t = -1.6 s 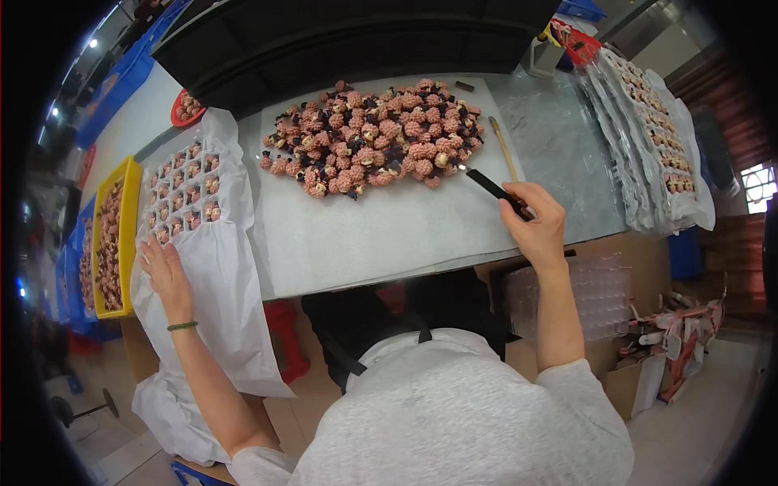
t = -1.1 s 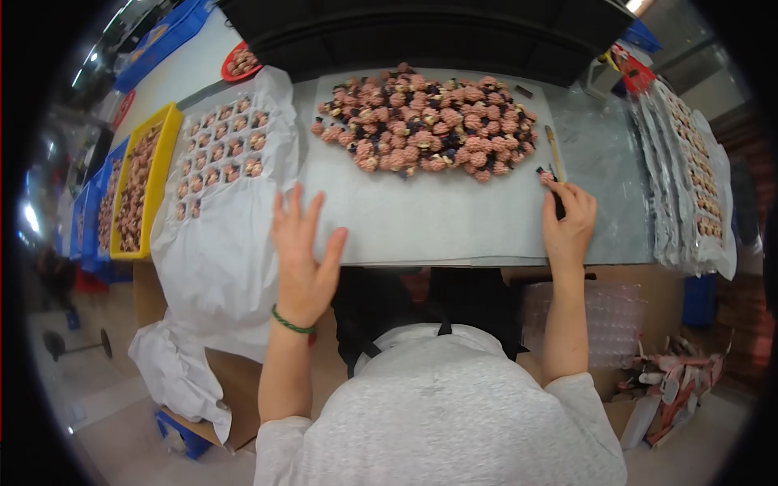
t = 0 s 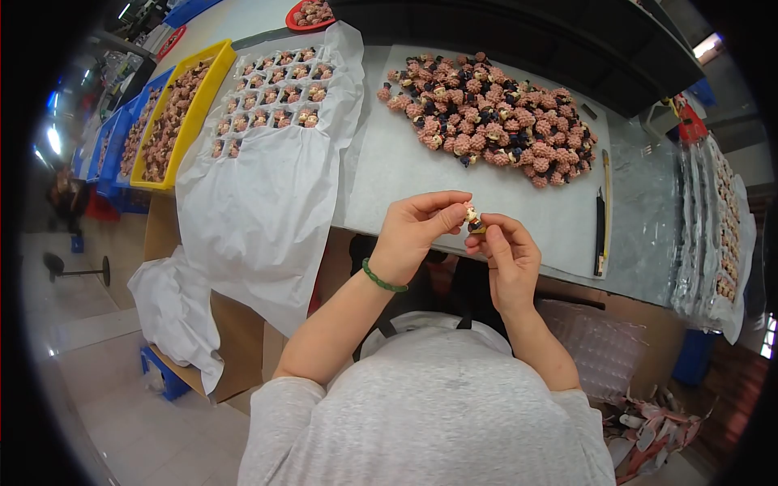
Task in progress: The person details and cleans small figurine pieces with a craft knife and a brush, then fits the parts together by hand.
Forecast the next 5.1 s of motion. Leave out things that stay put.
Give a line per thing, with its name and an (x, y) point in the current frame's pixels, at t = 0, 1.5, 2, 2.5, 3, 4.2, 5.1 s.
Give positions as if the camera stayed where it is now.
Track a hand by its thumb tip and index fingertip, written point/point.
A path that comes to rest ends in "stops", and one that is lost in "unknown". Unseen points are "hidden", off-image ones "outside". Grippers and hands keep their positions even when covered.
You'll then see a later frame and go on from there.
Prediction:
yellow-handled brush: (608, 209) (608, 209) (608, 209) (608, 209) (608, 209) (610, 228) (534, 278)
small pink and navy figurine: (473, 219) (444, 218) (431, 211) (434, 211) (437, 211) (444, 224) (439, 212)
small pink and navy figurine: hidden (490, 207) (460, 220) (461, 221) (465, 214) (462, 212) (470, 215)
left hand: (457, 211)/(466, 197) (437, 192)/(454, 189) (456, 198)/(458, 208) (456, 203)/(462, 203) (454, 214)/(461, 198) (457, 193)/(468, 201) (461, 218)/(466, 197)
right hand: (484, 235)/(482, 216) (474, 207)/(489, 180) (467, 235)/(469, 217) (471, 228)/(469, 215) (473, 235)/(489, 204) (624, 182)/(619, 161) (490, 234)/(492, 223)

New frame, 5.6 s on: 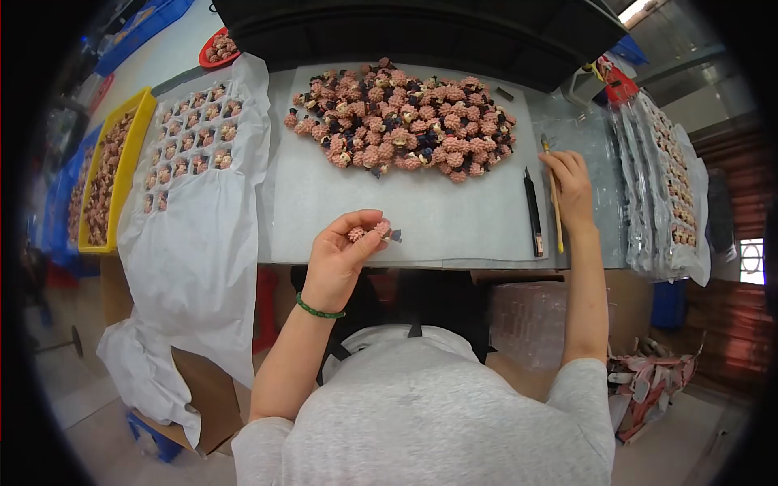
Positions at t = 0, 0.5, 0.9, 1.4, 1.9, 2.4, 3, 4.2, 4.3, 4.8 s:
yellow-handled brush: (554, 194) (502, 195) stops
small pink and navy figurine: (388, 231) (395, 226) (398, 238) (372, 233) (166, 206) (170, 201) (175, 196) stops
small pink and navy figurine: hidden hidden hidden hidden hidden hidden (322, 148) (360, 227) (353, 226) (349, 241)
left hand: (375, 232)/(378, 215) (379, 229)/(383, 205) (367, 224)/(375, 209) (378, 244)/(374, 207) (173, 207)/(162, 197) (196, 191)/(168, 184) (204, 192)/(191, 171) (353, 224)/(364, 207) (347, 221)/(357, 204) (345, 213)/(358, 200)
right hand: (553, 168)/(548, 156) (447, 231)/(445, 202) (405, 236)/(399, 221) (379, 230)/(376, 224) (389, 225)/(386, 220) (383, 232)/(382, 223) (331, 152)/(322, 133) (368, 240)/(366, 222) (389, 185)/(384, 168) (394, 159)/(389, 134)

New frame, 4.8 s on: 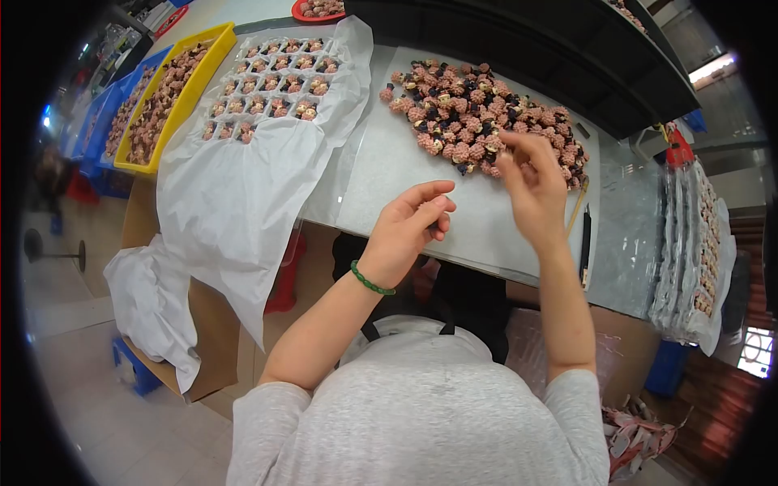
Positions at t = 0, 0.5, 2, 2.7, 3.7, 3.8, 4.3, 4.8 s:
small pink and navy figurine: (504, 151) (458, 217) (255, 124) hidden (275, 134) stops
left hand: (441, 198)/(451, 190) (448, 201)/(459, 204) (259, 133)/(250, 106) (300, 134)/(261, 119) (445, 199)/(456, 187) (447, 202)/(458, 190) (452, 208)/(465, 196) (451, 212)/(466, 197)
right hand: (497, 163)/(501, 139) (467, 231)/(465, 217) (458, 225)/(455, 219) (469, 192)/(472, 178) (465, 228)/(495, 192) (463, 230)/(492, 193) (465, 231)/(482, 201) (462, 233)/(478, 210)

